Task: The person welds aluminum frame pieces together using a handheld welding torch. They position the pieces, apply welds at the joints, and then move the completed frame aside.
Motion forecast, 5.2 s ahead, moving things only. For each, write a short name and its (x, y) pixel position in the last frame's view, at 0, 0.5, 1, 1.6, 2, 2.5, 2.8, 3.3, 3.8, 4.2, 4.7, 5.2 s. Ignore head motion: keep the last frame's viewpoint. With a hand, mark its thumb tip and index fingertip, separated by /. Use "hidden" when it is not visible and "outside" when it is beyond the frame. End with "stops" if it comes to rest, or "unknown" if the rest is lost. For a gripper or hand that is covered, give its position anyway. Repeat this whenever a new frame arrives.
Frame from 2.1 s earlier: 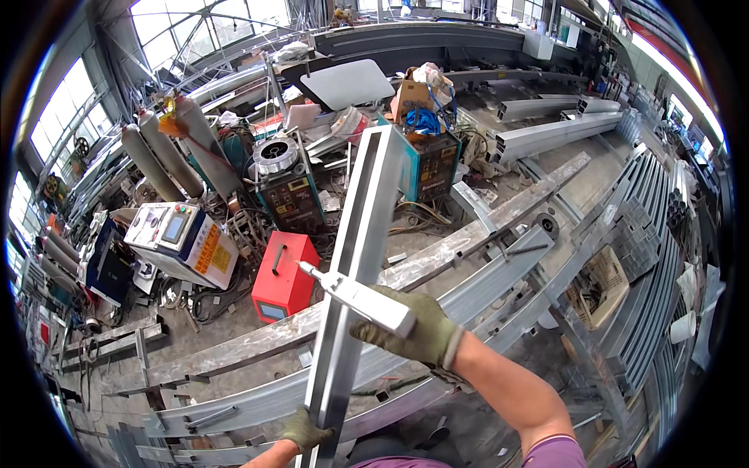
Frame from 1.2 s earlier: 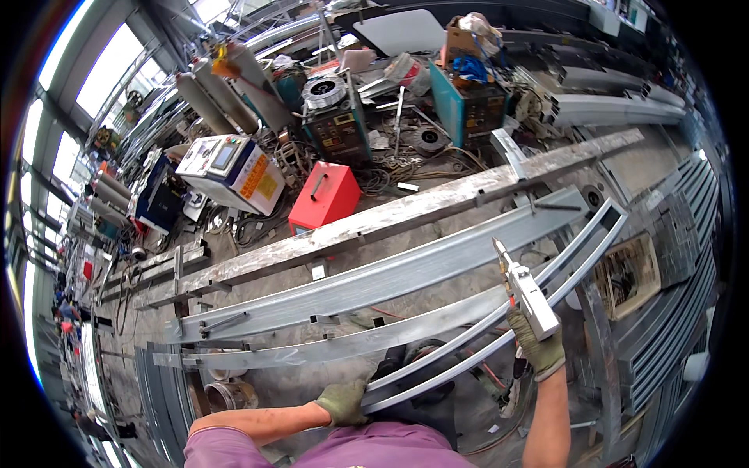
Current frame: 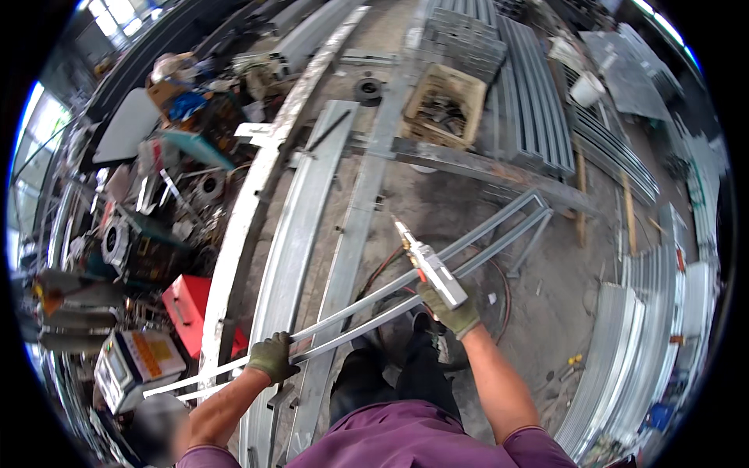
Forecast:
long rectangular aluminum frame: (345, 325) (371, 305) (390, 285) (394, 273) (388, 253) (406, 244) stops
handheld welding torch: (435, 273) (466, 289) (567, 274) (549, 264) (534, 223) (521, 213) (521, 209) stops
left hand: (300, 372)/(285, 341) (303, 358)/(287, 330) (406, 302)/(394, 255) (407, 290)/(395, 254) (402, 267)/(386, 237) (434, 227)/(419, 226) (429, 229)/(416, 227) stops
right hand: (421, 294)/(426, 277) (450, 304)/(456, 289) (555, 276)/(553, 277) (536, 270)/(536, 269) (521, 229)/(523, 222) (509, 218)/(511, 212) (510, 217)/(511, 208) stops

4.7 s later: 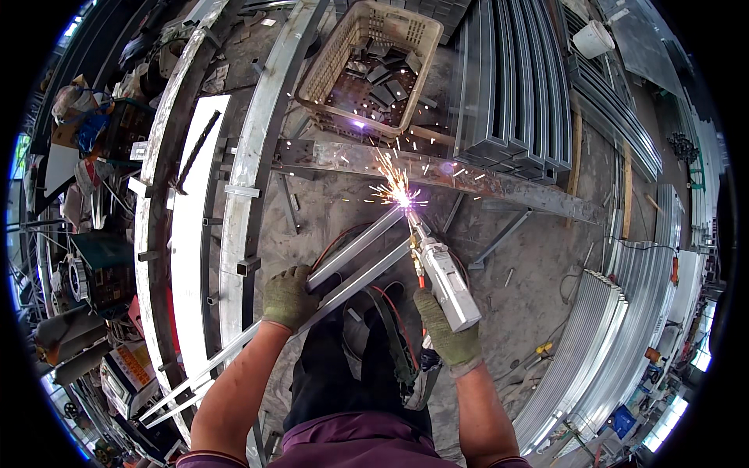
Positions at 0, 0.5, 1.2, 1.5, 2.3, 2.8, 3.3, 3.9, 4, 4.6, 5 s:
long rectangular aluminum frame: (293, 308) (292, 308) (292, 308) (293, 308) (290, 307) (286, 307) (287, 308) (268, 325) (270, 328) (281, 320) (279, 322)
handheld welding torch: (446, 282) (446, 284) (445, 288) (446, 290) (461, 307) (465, 303) (574, 294) (607, 195) (611, 161) (517, 216) (514, 209)
left hand: (322, 287)/(308, 273) (321, 289)/(309, 274) (323, 284)/(310, 276) (326, 286)/(308, 273) (322, 283)/(308, 275) (320, 283)/(307, 277) (324, 278)/(308, 262) (306, 292)/(281, 281) (315, 287)/(288, 274) (312, 288)/(278, 271) (310, 292)/(278, 275)
right hand: (419, 299)/(430, 274) (419, 300)/(431, 277) (418, 306)/(428, 283) (418, 308)/(427, 288) (433, 322)/(437, 319) (439, 317)/(445, 313) (540, 308)/(544, 297) (592, 213)/(590, 198) (598, 192)/(593, 178) (526, 251)/(514, 230) (527, 245)/(512, 223)

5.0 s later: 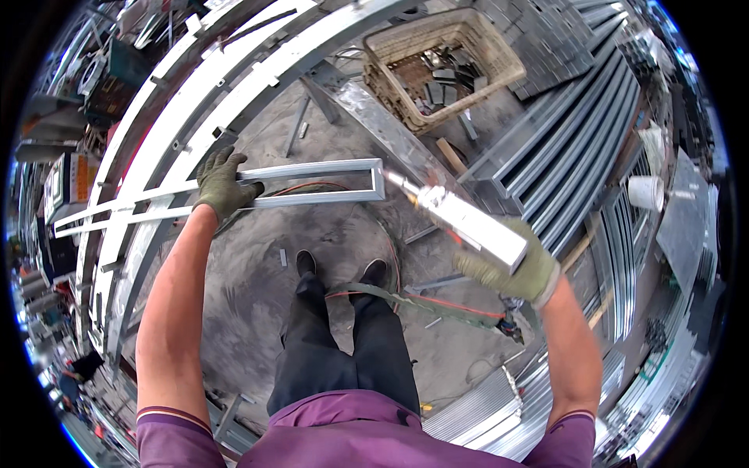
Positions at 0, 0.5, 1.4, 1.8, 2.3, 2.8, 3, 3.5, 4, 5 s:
handheld welding torch: (472, 223) (460, 233) (452, 240) (452, 242) (456, 245) (458, 247) (458, 249) (459, 252) (455, 293) (448, 298)
left hand: (256, 190)/(243, 159) (261, 190)/(245, 157) (261, 190)/(245, 157) (261, 189)/(245, 157) (263, 190)/(245, 156) (262, 189)/(245, 156) (260, 190)/(246, 157) (261, 189)/(245, 156) (268, 196)/(248, 160) (296, 198)/(272, 189)
right hand: (462, 265)/(461, 236) (453, 267)/(454, 247) (447, 272)/(451, 252) (447, 273)/(450, 254) (451, 274)/(452, 258) (451, 276)/(452, 250) unknown

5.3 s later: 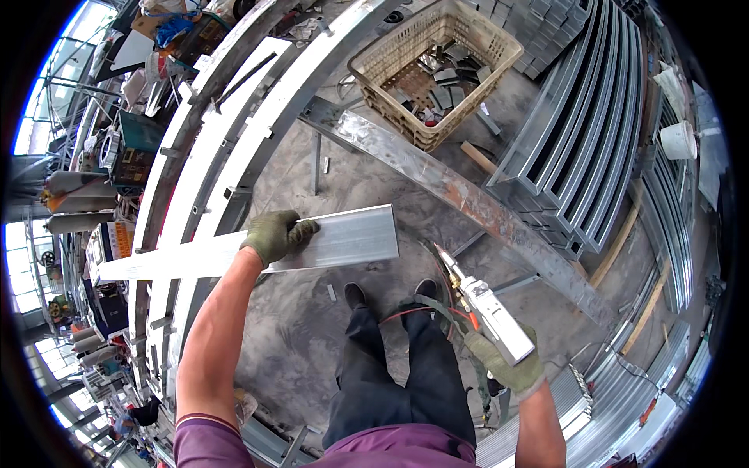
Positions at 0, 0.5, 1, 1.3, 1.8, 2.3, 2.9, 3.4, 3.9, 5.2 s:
long rectangular aluminum frame: (240, 254) (245, 257) (237, 254) (237, 256) (256, 236) (192, 236) stops
handheld welding torch: (494, 317) (484, 293) (465, 290) (477, 279) (433, 228) (226, 199) (198, 183) (202, 203) (203, 211) (153, 251)
metal-handled hammer: hidden hidden hidden hidden (159, 360) (159, 360) (159, 360) hidden hidden (414, 359)
left hand: (314, 226)/(295, 230) (295, 207)/(285, 224) (292, 205)/(282, 224) (302, 205)/(295, 221) (333, 201)/(327, 213) (218, 311)/(220, 306) (196, 393)/(194, 393) (170, 358)/(167, 356) (174, 349)/(176, 355) (239, 274)/(232, 248)
right hand: (469, 342)/(476, 328) (457, 317)/(460, 298) (441, 312)/(446, 297) (458, 302)/(461, 288) (401, 251)/(408, 255) (222, 228)/(236, 227) (193, 211)/(203, 191) (209, 236)/(217, 218) (208, 257)/(223, 238) (415, 348)/(405, 342)

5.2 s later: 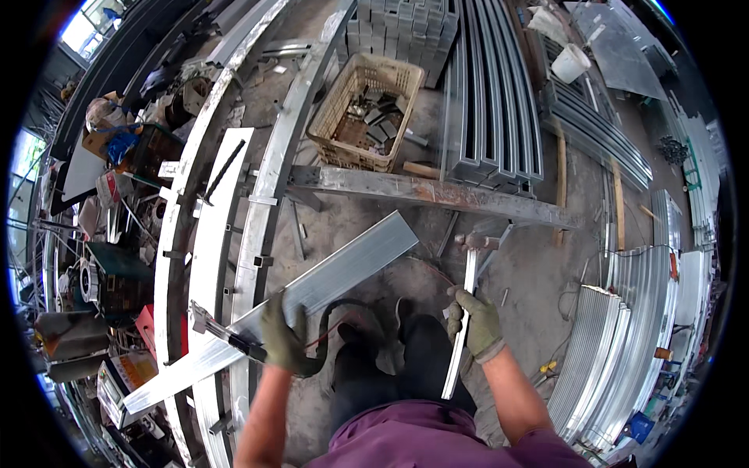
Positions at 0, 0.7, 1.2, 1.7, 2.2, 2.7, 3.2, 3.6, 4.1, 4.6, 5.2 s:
long rectangular aluminum frame: (279, 310) (267, 342) (270, 345) (269, 346) (262, 345) (264, 344) (275, 344) (286, 337) (286, 335) (298, 335) (298, 335)
handheld welding torch: (213, 326) (211, 324) (211, 328) (209, 326) (207, 325) (206, 328) (209, 326) (209, 328) (206, 321) (223, 323) (235, 366)
metal-handled hammer: (466, 298) (441, 256) (445, 240) (447, 257) (463, 266) (457, 270) (438, 267) (427, 250) (430, 248) (317, 258) (230, 252)
left hand: (304, 312)/(289, 295) (270, 285)/(268, 300) (270, 289)/(268, 303) (268, 290)/(266, 304) (263, 292)/(262, 305) (265, 291)/(264, 304) (270, 287)/(270, 303) (276, 287)/(277, 304) (269, 298)/(251, 296) (267, 340)/(253, 347) (285, 381)/(272, 387)
right hand: (462, 289)/(453, 292) (432, 241)/(432, 254) (433, 233)/(436, 246) (441, 243)/(442, 255) (446, 265)/(452, 277) (444, 274)/(455, 279) (433, 277)/(443, 273) (422, 259)/(433, 256) (427, 258)/(435, 254) (325, 267)/(322, 250) (218, 257)/(219, 235)

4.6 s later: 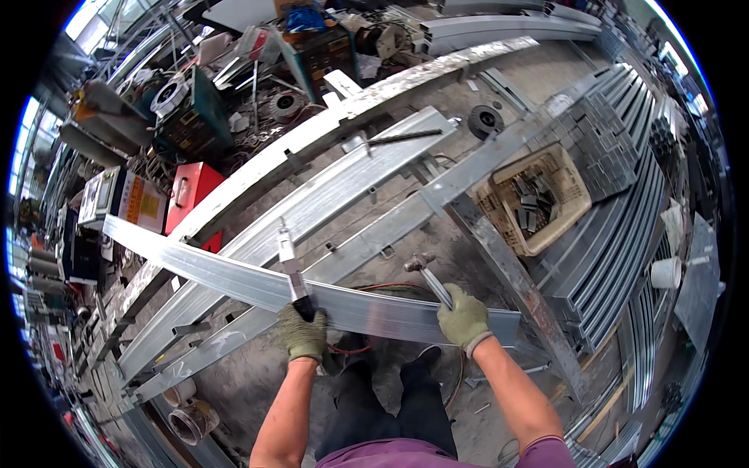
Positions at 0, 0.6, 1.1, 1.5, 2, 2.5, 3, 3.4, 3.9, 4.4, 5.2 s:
long rectangular aluminum frame: (316, 303) (316, 303) (316, 303) (316, 303) (295, 291) (285, 289) stops
handheld welding torch: (290, 264) (270, 312) (286, 300) (464, 330) (540, 372) (539, 368) stops
metal-handled hammer: (442, 294) (346, 207) (313, 204) stops
left hand: (321, 314)/(300, 309) (314, 366)/(294, 360) (328, 358)/(309, 346) (436, 394)/(429, 371) (431, 288)/(413, 294) stops
right hand: (442, 306)/(447, 288) (335, 203)/(349, 184) (326, 312)/(327, 281) (444, 348)/(461, 330) (529, 386)/(530, 375) (529, 384)/(528, 374) stops

